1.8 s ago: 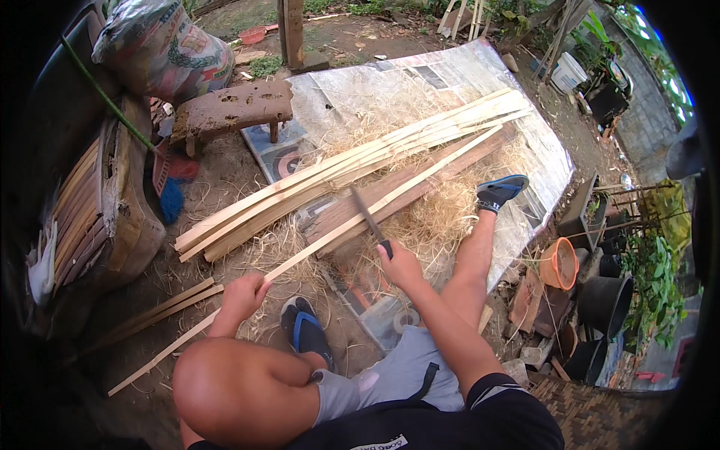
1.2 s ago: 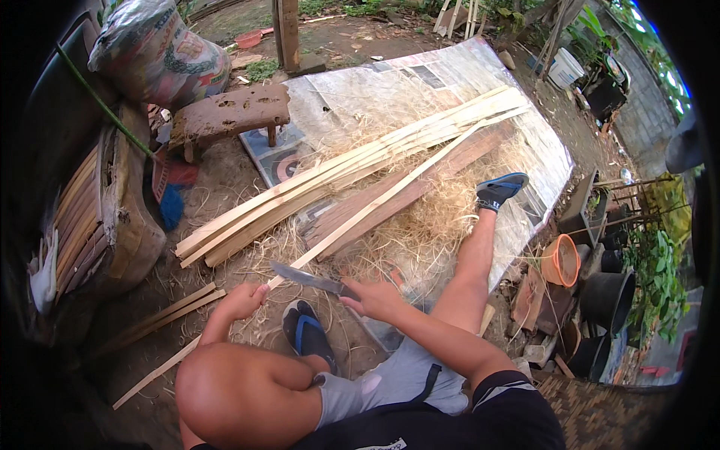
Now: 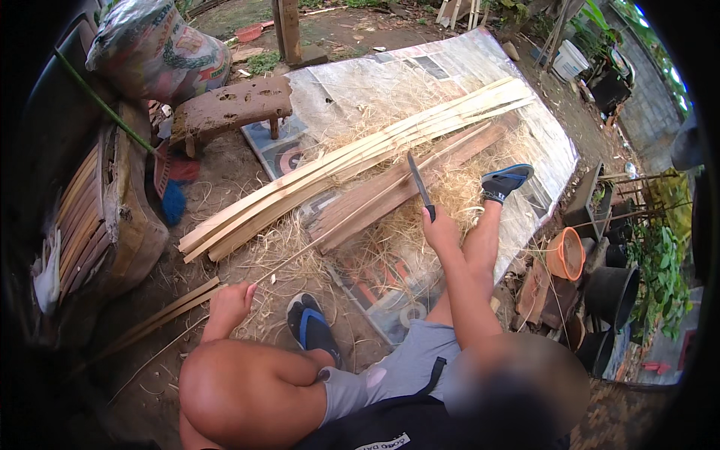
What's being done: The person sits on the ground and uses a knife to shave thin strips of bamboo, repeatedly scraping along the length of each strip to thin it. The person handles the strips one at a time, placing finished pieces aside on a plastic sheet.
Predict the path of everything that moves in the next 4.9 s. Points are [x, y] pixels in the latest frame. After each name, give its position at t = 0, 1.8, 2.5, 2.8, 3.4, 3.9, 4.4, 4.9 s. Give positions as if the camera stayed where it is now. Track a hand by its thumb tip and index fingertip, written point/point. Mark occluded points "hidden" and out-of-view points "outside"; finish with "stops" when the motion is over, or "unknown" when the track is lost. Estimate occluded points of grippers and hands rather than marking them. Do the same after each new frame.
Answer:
knife with black handle: [421, 186] [385, 207] [359, 228] [343, 232] [331, 254] [363, 221] [347, 237] [316, 261]
long thin bamboo strip: [298, 253] [291, 263] [284, 269] [283, 268] [282, 270] [287, 271] [274, 276] [271, 273]
left hand: [258, 286]/[250, 293] [237, 303]/[236, 313] [252, 299]/[242, 303] [254, 290]/[247, 299] [254, 287]/[247, 306] [255, 286]/[250, 306] [249, 296]/[245, 310] [250, 294]/[238, 302]
right hand: [410, 217]/[419, 217] [390, 238]/[399, 229] [382, 255]/[389, 245] [369, 257]/[376, 247] [361, 271]/[369, 257] [371, 251]/[382, 238] [380, 258]/[386, 243] [358, 266]/[367, 253]

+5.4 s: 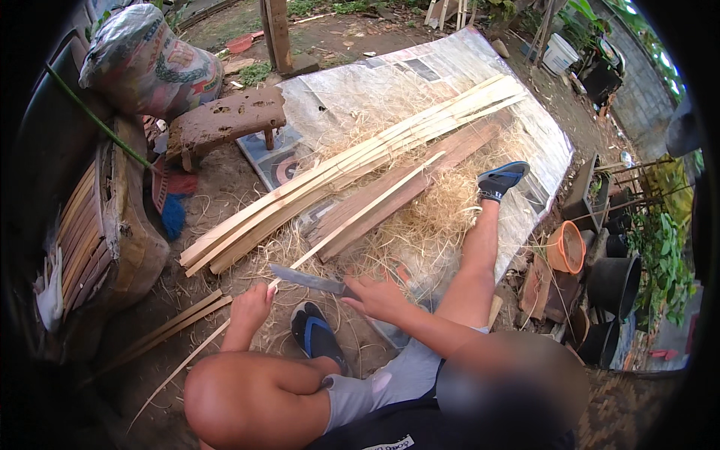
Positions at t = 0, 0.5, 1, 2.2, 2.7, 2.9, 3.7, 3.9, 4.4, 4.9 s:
knife with black handle: [314, 282] [326, 248] [394, 201] [396, 212] [323, 273] [392, 206] [381, 215] [352, 241] [377, 220] [425, 204]
long thin bamboo strip: [273, 283] [274, 281] [247, 298] [272, 284] [276, 285] [253, 299] [242, 307] [237, 310] [233, 317] [262, 291]
left hand: [272, 291]/[260, 295] [276, 283]/[270, 293] [229, 313]/[225, 326] [263, 298]/[253, 299] [276, 289]/[263, 293] [246, 310]/[236, 312] [221, 325]/[220, 337] [215, 326]/[212, 338] [226, 321]/[227, 328] [294, 274]/[282, 280]
right hand: [359, 279]/[368, 265] [353, 274]/[361, 258] [420, 221]/[429, 215] [394, 241]/[404, 237] [367, 273]/[375, 256] [414, 228]/[422, 223] [392, 243]/[400, 234] [376, 265]/[382, 252] [396, 244]/[403, 236] [417, 234]/[424, 230]

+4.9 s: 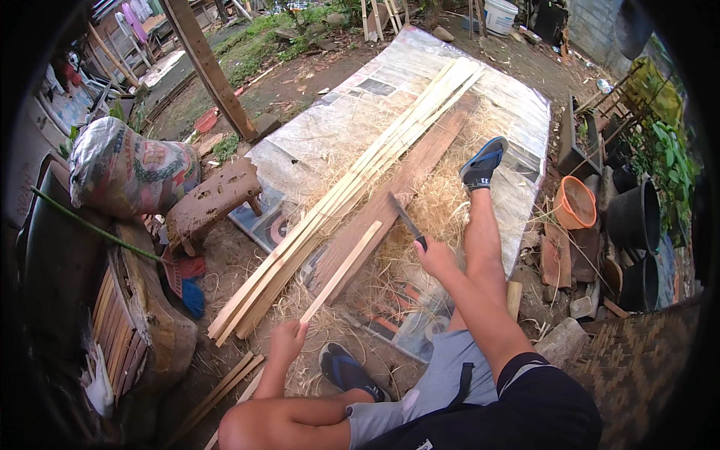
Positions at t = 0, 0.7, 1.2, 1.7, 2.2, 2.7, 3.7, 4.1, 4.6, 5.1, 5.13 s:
knife with black handle: [408, 222] [359, 264] [396, 235] [342, 295] [342, 292] [362, 264] [396, 235] [396, 234] [395, 233] stops
long thin bamboo strip: [283, 345] [284, 340] [277, 350] [289, 344] [283, 340] [279, 343] [223, 382] stops
long thin bamboo strip: hidden hidden hidden hidden hidden hidden hidden hidden [349, 183] [373, 120] [380, 123]
left hand: [307, 323]/[300, 331] [300, 324]/[301, 343] [293, 333]/[295, 346] [312, 326]/[300, 335] [308, 323]/[297, 332] [301, 322]/[295, 328] [236, 364]/[231, 373] [228, 356]/[225, 357] [234, 314]/[225, 317] [263, 266]/[258, 267] [274, 261]/[272, 264]
right hand: [409, 252]/[417, 245] [383, 284]/[389, 273] [404, 264]/[411, 257] [375, 303]/[376, 285] [383, 289]/[386, 272] [382, 288]/[386, 273] [407, 258]/[412, 248] [408, 259]/[413, 249] [408, 260]/[413, 249] [399, 263]/[407, 252] [400, 261]/[407, 251]

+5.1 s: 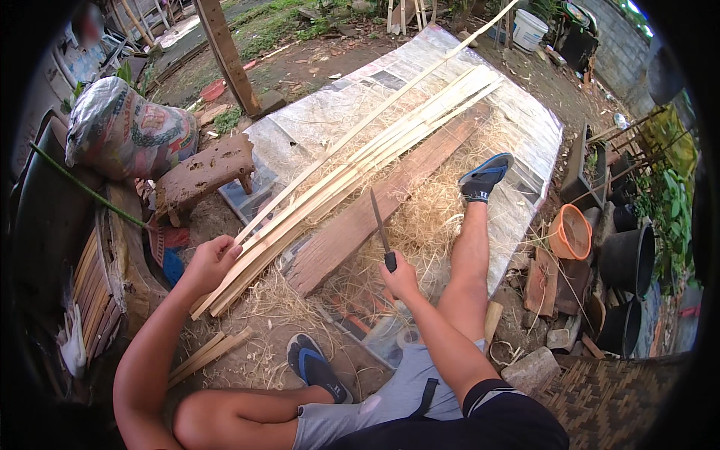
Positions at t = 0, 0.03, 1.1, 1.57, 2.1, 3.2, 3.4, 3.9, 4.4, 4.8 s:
knife with black handle: [381, 228] [384, 227] [336, 258] [338, 258] [326, 282] [334, 255] [315, 294] [334, 264] [283, 346] [337, 259]
long thin bamboo strip: [377, 112] [384, 117] [390, 200] [390, 200] [391, 201] [396, 199] [387, 203] [391, 199] stops
left hand: [240, 249]/[236, 249] [252, 246]/[250, 247] [388, 210]/[379, 207] stops
right hand: [382, 264]/[392, 253] [382, 262]/[392, 252] [353, 322]/[350, 299] [350, 318]/[351, 310] [321, 335]/[327, 329] [338, 316]/[336, 307] [342, 324]/[338, 315] [343, 333]/[338, 326] [318, 351]/[321, 346] [337, 327]/[336, 322]

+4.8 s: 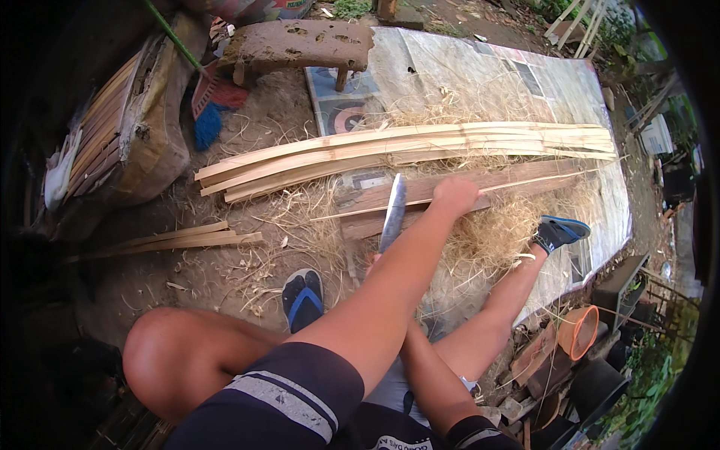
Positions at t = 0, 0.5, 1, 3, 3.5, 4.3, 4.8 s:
knife with black handle: [393, 216] [407, 198] [306, 254] [353, 246] [395, 220] [487, 220] [410, 220]
long thin bamboo strip: [481, 190] [474, 184] [476, 186] [470, 194] [471, 193] [462, 199] [465, 199]
left hand: [474, 197]/[462, 197] [473, 193]/[474, 171] [474, 195]/[476, 173] [313, 242]/[302, 238] [317, 239]/[308, 248] [302, 239]/[292, 250] [304, 239]/[291, 239]
right hand: [352, 286]/[352, 278] [362, 275]/[365, 263] [316, 297]/[321, 286] [400, 267]/[414, 256] [415, 255]/[428, 248] [469, 244]/[478, 247] [406, 263]/[419, 251]

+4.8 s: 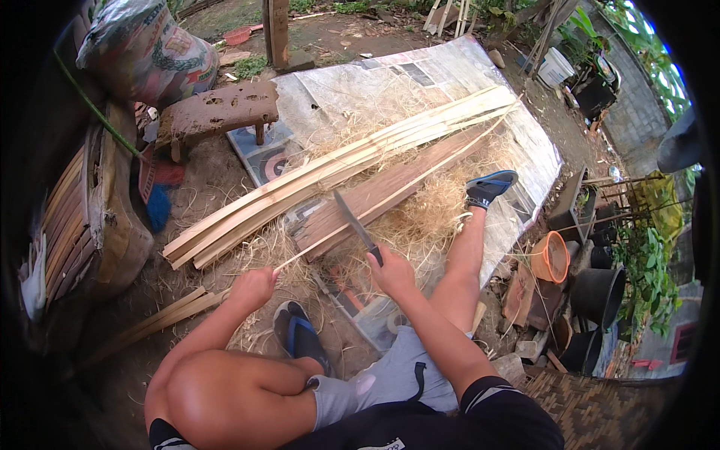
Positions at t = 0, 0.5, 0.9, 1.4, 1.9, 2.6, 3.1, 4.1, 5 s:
knife with black handle: [358, 227] [308, 272] [379, 209] [352, 221] [309, 263] [328, 250] [315, 265] [379, 205] [303, 287]
long thin bamboo strip: [396, 193] [384, 182] [373, 193] [370, 197] [369, 202] [361, 213] [363, 214] [338, 223] [340, 225]
left hand: [277, 274]/[266, 279] [271, 279]/[265, 297] [259, 288]/[254, 308] [265, 294]/[255, 300] [268, 284]/[260, 296] [248, 300]/[247, 315] [272, 289]/[261, 296] [238, 324]/[235, 334] [235, 334]/[236, 343]
right hand: [368, 263]/[375, 250] [350, 273]/[357, 256] [374, 244]/[382, 233] [372, 246]/[381, 238] [343, 273]/[350, 259] [359, 269]/[365, 257] [347, 282]/[355, 267] [384, 232]/[394, 224] [348, 270]/[355, 257]

